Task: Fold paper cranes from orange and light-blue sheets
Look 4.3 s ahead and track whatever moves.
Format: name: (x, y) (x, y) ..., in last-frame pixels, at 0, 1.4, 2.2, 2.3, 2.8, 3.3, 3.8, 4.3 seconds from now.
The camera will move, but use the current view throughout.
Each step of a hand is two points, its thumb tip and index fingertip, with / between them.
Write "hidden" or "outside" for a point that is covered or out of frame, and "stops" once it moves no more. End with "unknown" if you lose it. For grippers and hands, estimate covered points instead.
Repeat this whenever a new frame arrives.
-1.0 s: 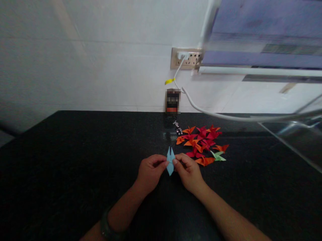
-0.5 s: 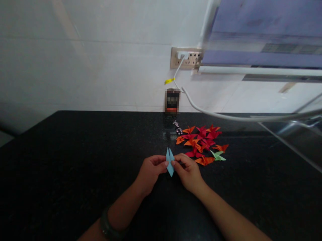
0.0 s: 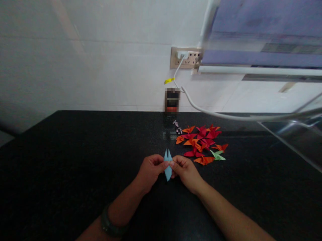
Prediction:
left hand: (170, 162)/(167, 166) (170, 161)/(171, 165) (171, 161)/(175, 166) (172, 160)/(174, 168) (170, 161)/(171, 169) (165, 157)/(165, 160) (170, 162)/(169, 166) (170, 160)/(169, 162)
right hand: (169, 161)/(171, 168) (173, 168)/(166, 165) (172, 161)/(172, 166) (172, 161)/(174, 166) (173, 160)/(175, 166) (170, 165)/(170, 165) (174, 165)/(170, 168) (175, 157)/(175, 159)

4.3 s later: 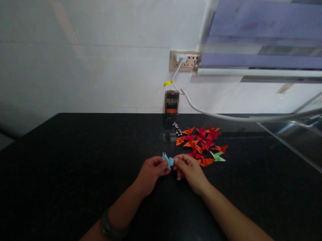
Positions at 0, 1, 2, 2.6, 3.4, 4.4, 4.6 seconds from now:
left hand: (170, 162)/(169, 164) (167, 158)/(170, 165) (172, 164)/(172, 169) (170, 164)/(170, 170) (168, 160)/(168, 166) (170, 164)/(171, 166) (172, 168)/(171, 165)
right hand: (175, 158)/(175, 160) (175, 170)/(169, 168) (172, 166)/(170, 170) (171, 164)/(173, 162) (171, 163)/(172, 167) (174, 164)/(176, 168) (175, 164)/(175, 168)

